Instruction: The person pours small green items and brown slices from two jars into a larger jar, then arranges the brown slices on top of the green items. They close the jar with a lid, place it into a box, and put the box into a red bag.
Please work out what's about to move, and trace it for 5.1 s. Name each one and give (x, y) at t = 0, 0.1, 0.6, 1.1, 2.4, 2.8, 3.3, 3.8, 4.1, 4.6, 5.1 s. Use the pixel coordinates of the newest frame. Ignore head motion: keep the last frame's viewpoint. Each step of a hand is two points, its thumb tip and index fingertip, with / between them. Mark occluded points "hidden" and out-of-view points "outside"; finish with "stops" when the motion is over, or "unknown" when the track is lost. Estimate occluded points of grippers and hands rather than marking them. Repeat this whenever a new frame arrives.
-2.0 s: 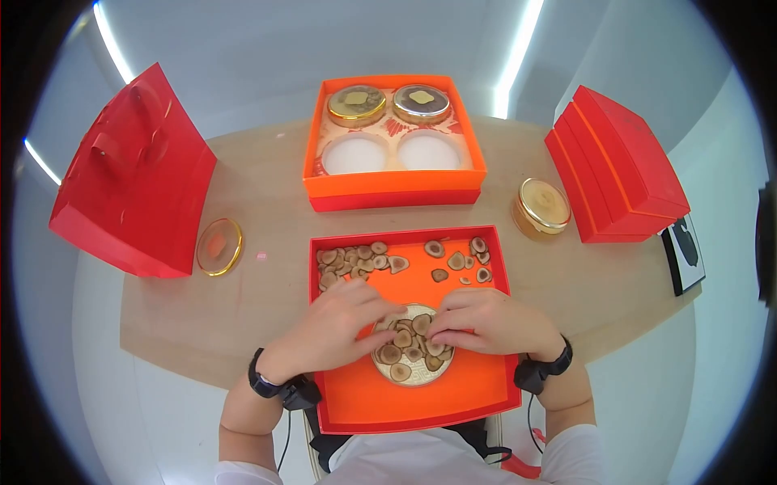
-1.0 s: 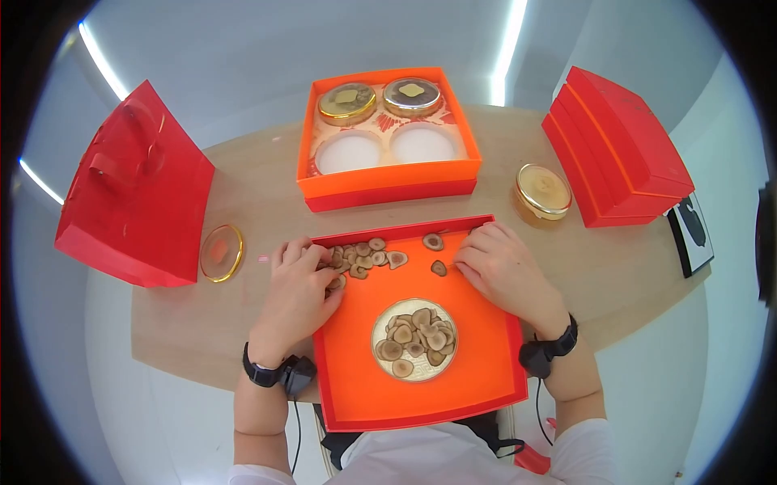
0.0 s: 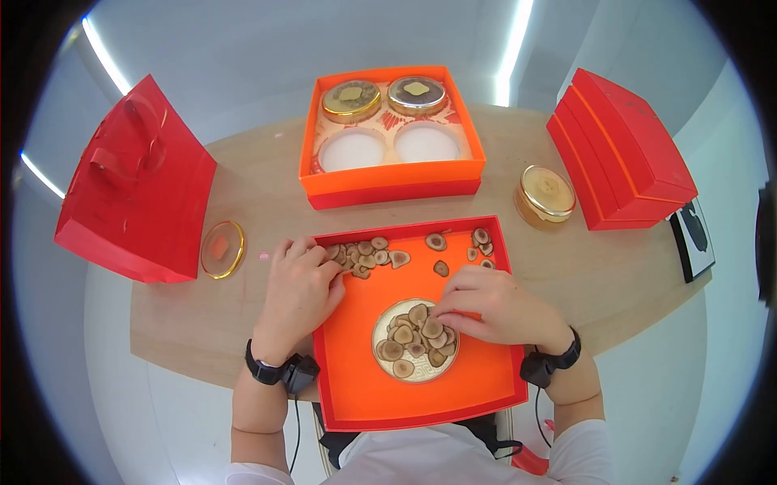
left hand: (336, 277)/(333, 276) (336, 276)/(333, 274) (337, 273)/(335, 269) (333, 269)/(335, 258) (328, 292)/(326, 276) (338, 295)/(334, 282) (344, 291)/(339, 281) (351, 294)/(346, 278) (352, 293)/(346, 281) (347, 294)/(339, 289) (395, 346)/(402, 334)
right hand: (445, 322)/(443, 315) (450, 308)/(448, 301) (463, 283)/(454, 272) (463, 285)/(458, 279) (467, 281)/(468, 272) (478, 269)/(477, 255) (479, 263)/(482, 260) (481, 262)/(483, 256) (480, 264)/(486, 260) (443, 333)/(440, 325) (471, 279)/(469, 265)

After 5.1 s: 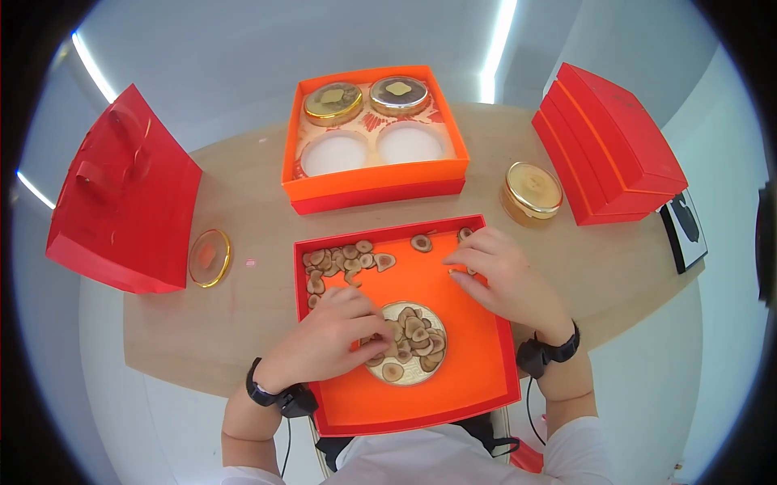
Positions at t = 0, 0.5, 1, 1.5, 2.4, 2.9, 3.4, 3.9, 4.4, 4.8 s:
oval brown slice with pale ring: (421, 242) (422, 250) (447, 266) hidden hidden hidden hidden hidden hidden hidden
left hand: (383, 351)/(389, 338) (340, 292)/(344, 273) (318, 282)/(319, 270) (311, 304)/(310, 290) (320, 301)/(316, 293) (376, 354)/(375, 340) (387, 358)/(389, 340) (379, 339)/(379, 321) (319, 285)/(316, 275) (320, 304)/(318, 293)
right hand: (457, 280)/(455, 266) (444, 285)/(427, 259) (451, 267)/(447, 259) (444, 294)/(438, 284) (448, 279)/(445, 273) (447, 276)/(446, 272) (446, 277)/(447, 270) (430, 350)/(420, 344) (436, 315)/(430, 304) (471, 247)/(473, 241)

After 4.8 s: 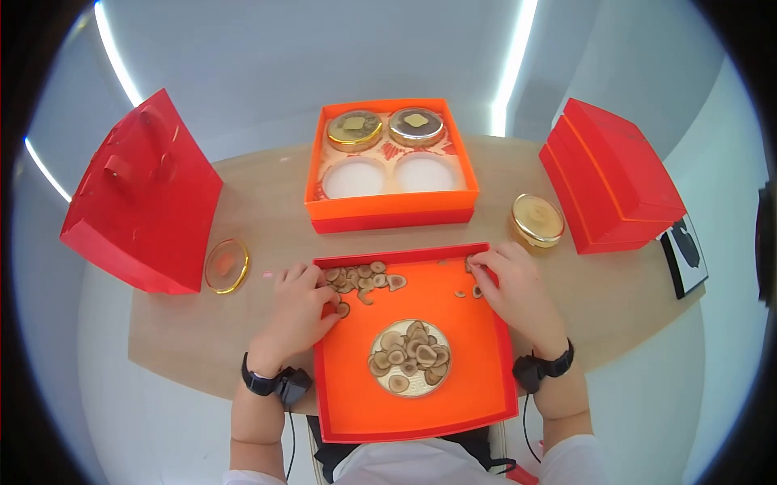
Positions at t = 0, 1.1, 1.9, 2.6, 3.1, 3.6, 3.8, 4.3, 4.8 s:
round brown slice: (342, 309) (342, 309) (342, 309) (347, 306) (346, 306) (367, 326) (376, 335) (401, 358) hidden
left hand: (333, 317)/(332, 307) (340, 315)/(339, 302) (334, 296)/(332, 287) (345, 309)/(341, 302) (342, 310)/(342, 302) (343, 312)/(340, 307) (350, 317)/(346, 311) (398, 363)/(398, 355) (370, 356)/(373, 344)
right hand: (477, 271)/(479, 266) (486, 293)/(487, 287) (475, 295)/(482, 286) (468, 295)/(474, 288) (467, 295)/(472, 288) (467, 302)/(471, 293) (468, 303)/(473, 297) (469, 303)/(473, 297) (436, 357)/(434, 350)

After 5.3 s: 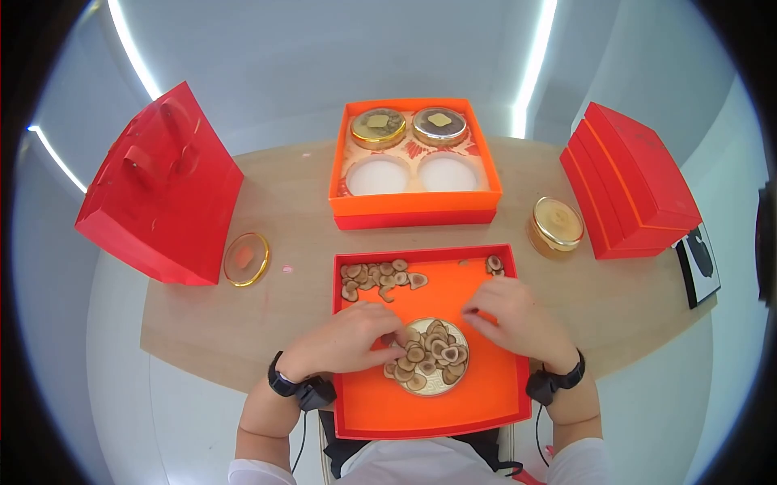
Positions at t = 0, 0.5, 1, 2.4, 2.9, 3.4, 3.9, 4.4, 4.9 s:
clear lid with gold rim: (246, 259) (246, 259) (246, 259) (246, 259) (246, 259) (246, 259) (246, 259) (251, 255) (437, 363)
left hand: (401, 355)/(399, 344) (400, 342)/(400, 329) (401, 339)/(401, 325) (362, 298)/(362, 290) (376, 327)/(374, 313) (397, 368)/(385, 354) (328, 274)/(321, 258) (267, 264)/(242, 226) (425, 408)/(450, 335)
right hand: (470, 321)/(471, 313) (491, 298)/(487, 285) (496, 294)/(494, 288) (492, 269)/(494, 263) (464, 322)/(463, 315) (450, 349)/(444, 342) (455, 331)/(453, 322) (465, 323)/(463, 313) (473, 323)/(457, 311)

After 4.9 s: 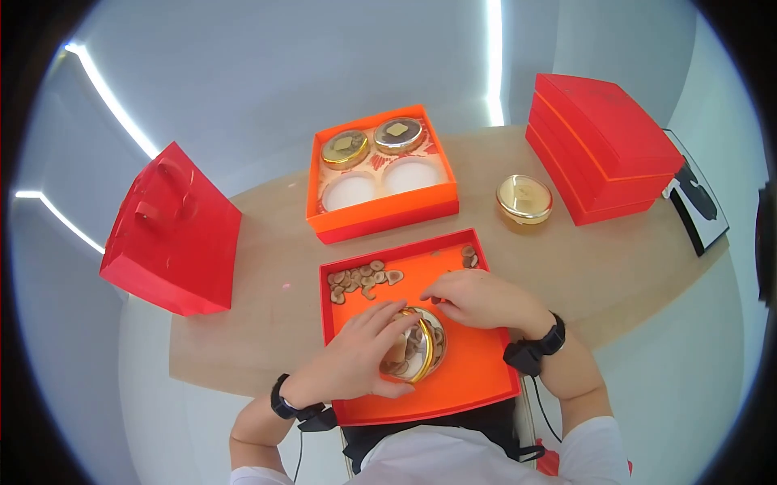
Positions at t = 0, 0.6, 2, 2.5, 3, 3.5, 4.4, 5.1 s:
round clear jar with pale yellow liner: (413, 344) (413, 344) (417, 352) (411, 336) (402, 298) (342, 176) (352, 188) (345, 190)
clear lid with gold rim: (406, 344) (412, 341) (414, 350) (405, 333) (398, 294) (339, 168) (349, 181) (343, 183)
left hand: (406, 389)/(416, 318) (413, 385)/(425, 314) (405, 380)/(389, 322) (399, 365)/(393, 299) (405, 343)/(393, 262) (357, 200)/(327, 156) (360, 206)/(343, 166) (337, 274)/(341, 253)
right hand: (444, 306)/(428, 297) (447, 318)/(436, 314) (434, 357)/(429, 315) (430, 346)/(413, 291) (431, 283)/(423, 252) (430, 290)/(425, 268) (430, 312)/(424, 295) (506, 213)/(528, 174)

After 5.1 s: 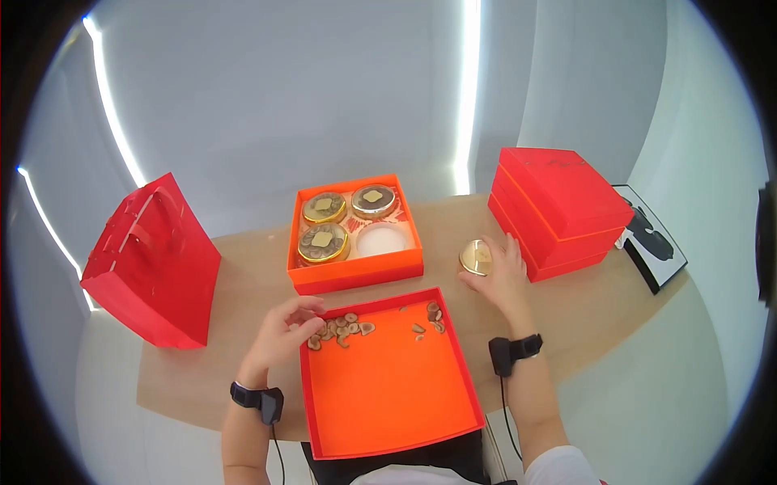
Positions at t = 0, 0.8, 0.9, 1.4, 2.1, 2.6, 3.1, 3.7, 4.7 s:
round clear jar with pale yellow liner: (477, 262) (385, 377) stops
clear lid with gold rim: (480, 256) (384, 376) (384, 376) (407, 308) (480, 295) (475, 306) stops
triangular brown slice: (367, 327) (367, 327) (367, 327) (367, 327) (367, 327) (367, 327) (367, 326) (391, 345) (392, 375)
left hand: (317, 321)/(320, 303) (335, 334)/(340, 323) (336, 335)/(339, 323) (338, 345)/(340, 332) (345, 357)/(347, 347) (342, 339)/(344, 326) (344, 347)/(345, 333) (343, 354)/(346, 350) (339, 345)/(339, 331)
right hand: (466, 273)/(487, 239) (411, 411)/(368, 372) (410, 412)/(369, 369) (417, 324)/(406, 294) (486, 282)/(495, 287) (465, 287)/(471, 274) (393, 350)/(369, 336) (403, 350)/(390, 343) (393, 372)/(392, 366)

